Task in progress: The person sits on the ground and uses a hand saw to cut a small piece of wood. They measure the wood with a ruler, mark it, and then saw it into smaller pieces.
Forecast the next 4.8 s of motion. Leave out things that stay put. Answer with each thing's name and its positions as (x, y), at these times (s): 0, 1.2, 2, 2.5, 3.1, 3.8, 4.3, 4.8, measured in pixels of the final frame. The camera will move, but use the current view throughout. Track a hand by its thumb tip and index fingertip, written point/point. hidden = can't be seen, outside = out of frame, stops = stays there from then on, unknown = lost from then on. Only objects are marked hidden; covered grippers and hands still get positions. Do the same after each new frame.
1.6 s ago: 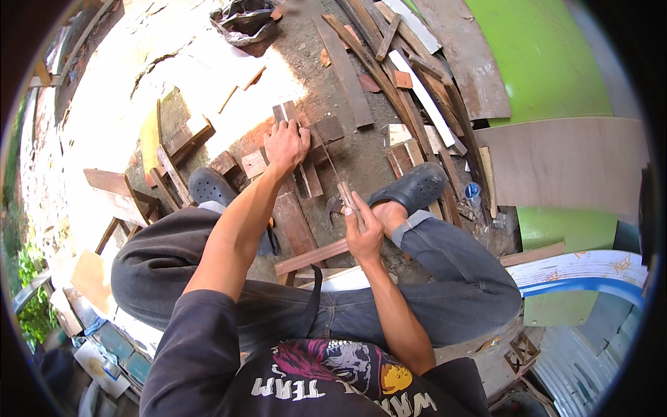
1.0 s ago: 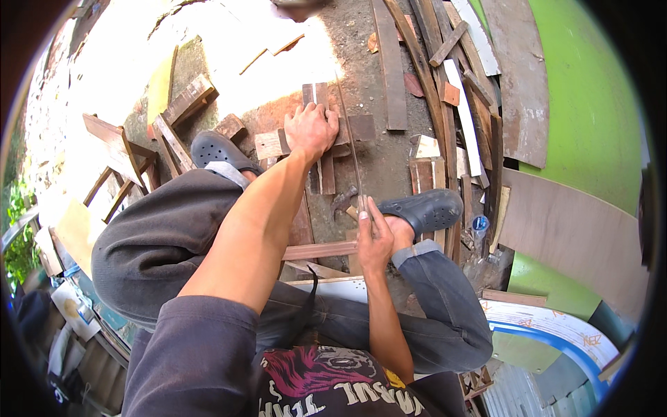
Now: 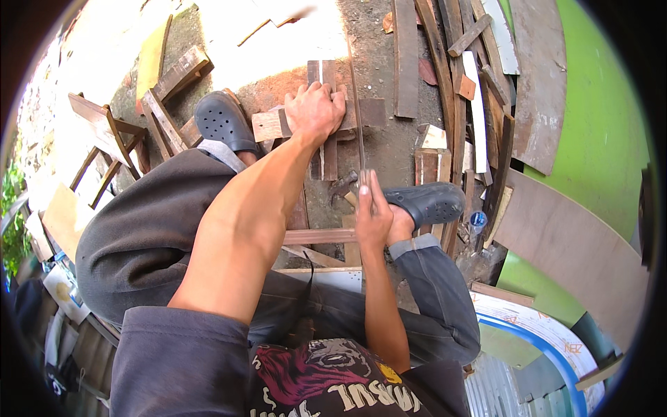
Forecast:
hand saw: (359, 123) (391, 147) (386, 126) (391, 115) (388, 103) (362, 133) (350, 123) (350, 104)
dark wood block with pale end: (319, 119) (314, 126) (311, 117) (313, 113) (308, 98) (308, 103) stops
short plank with white cross: (323, 125) (323, 125) (321, 122) (325, 121) (318, 104) stops
left hand: (337, 94)/(325, 98) (353, 145)/(340, 93) (326, 138)/(329, 101) (329, 132)/(330, 95) (326, 117)/(325, 79) (335, 84)/(322, 77) (332, 80)/(321, 83) (335, 82)/(324, 88)
right hand: (364, 196)/(370, 182) (362, 164)/(398, 153) (322, 178)/(374, 144) (330, 177)/(368, 140) (320, 165)/(349, 129) (367, 187)/(381, 164) (359, 196)/(365, 176) (357, 178)/(363, 165)

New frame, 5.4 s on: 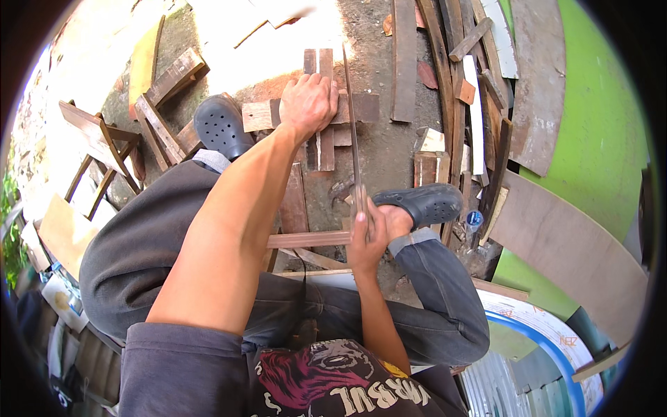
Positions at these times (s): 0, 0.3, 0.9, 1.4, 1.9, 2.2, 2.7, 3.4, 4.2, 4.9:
hand saw: (353, 141) (355, 124) (356, 145) (355, 117) (354, 134) (354, 124) (355, 159) (354, 127) (352, 139) (324, 129)
dark wood block with pale end: (311, 112) (312, 112) (314, 109) (313, 108) (312, 108) (312, 107) (313, 108) (311, 104) (315, 95) (292, 78)
left hand: (335, 86)/(325, 92) (336, 84)/(325, 88) (335, 81)/(324, 89) (334, 80)/(323, 87) (331, 80)/(321, 87) (333, 79)/(321, 88) (335, 80)/(320, 89) (331, 76)/(317, 87) (313, 120)/(302, 82) (288, 100)/(276, 64)
right hand: (361, 208)/(367, 192) (355, 192)/(362, 177) (357, 220)/(363, 205) (360, 191)/(364, 178) (357, 204)/(364, 189) (357, 200)/(365, 186) (359, 229)/(366, 212) (358, 192)/(365, 175) (352, 179)/(359, 161) (337, 194)/(338, 173)

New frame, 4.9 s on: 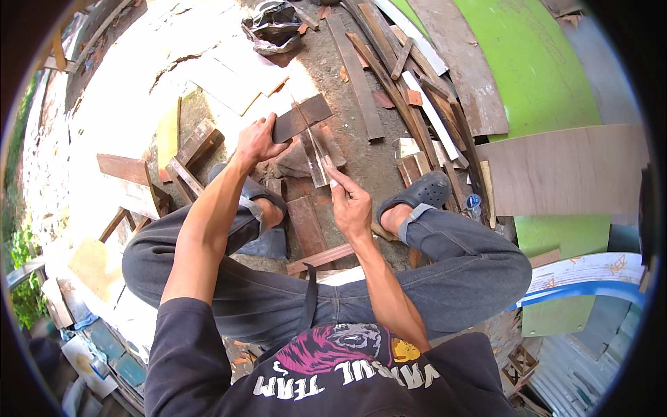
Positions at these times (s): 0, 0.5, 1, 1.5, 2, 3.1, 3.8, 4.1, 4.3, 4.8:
hand saw: (313, 138) (317, 105) (363, 113) (393, 107) (401, 123) (395, 119) (404, 94) (406, 94) (403, 107) (405, 128)
dark wood block with pale end: (286, 126) (270, 120) (270, 143) (315, 179) (329, 181) (298, 173) stops
short plank with white cross: (313, 151) (313, 151) (318, 142) (336, 129) (352, 138) (349, 135) (364, 94) (367, 99) (366, 109) (364, 137)
long grey-brown plank: (356, 75) (356, 75) (356, 75) (356, 75) (356, 75) (356, 75) (356, 75) (343, 53) (341, 60) (339, 80)
left hand: (286, 141)/(273, 119) (277, 129)/(267, 110) (282, 156)/(260, 143) (310, 193)/(312, 163) (331, 194)/(336, 171) (298, 186)/(288, 162) stops
right hand: (335, 183)/(331, 167) (338, 173)/(332, 159) (324, 167)/(346, 143) (353, 157)/(372, 147) (367, 173)/(383, 160) (354, 161)/(372, 150) (361, 127)/(385, 107) (362, 129)/(382, 115) (359, 142)/(381, 128) (363, 170)/(381, 154)

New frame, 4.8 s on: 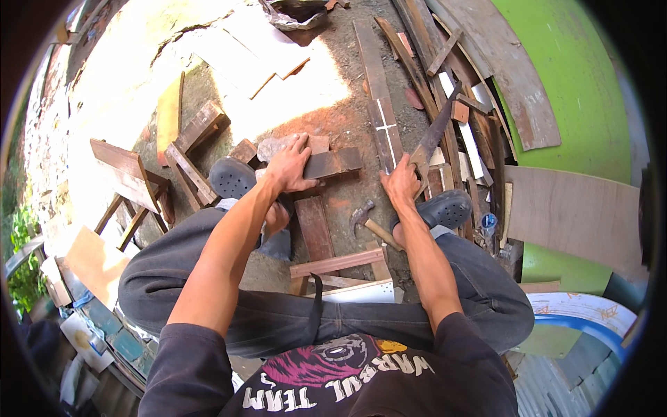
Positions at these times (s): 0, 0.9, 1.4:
hand saw: (435, 133) (415, 138) (418, 126)
short plank with white cross: (388, 136) (363, 138) (372, 127)
left hand: (313, 184)/(305, 152) (297, 182)/(320, 148) (301, 180)/(318, 145)
right hand: (382, 172)/(404, 157) (362, 180)/(384, 156) (372, 167)/(393, 144)

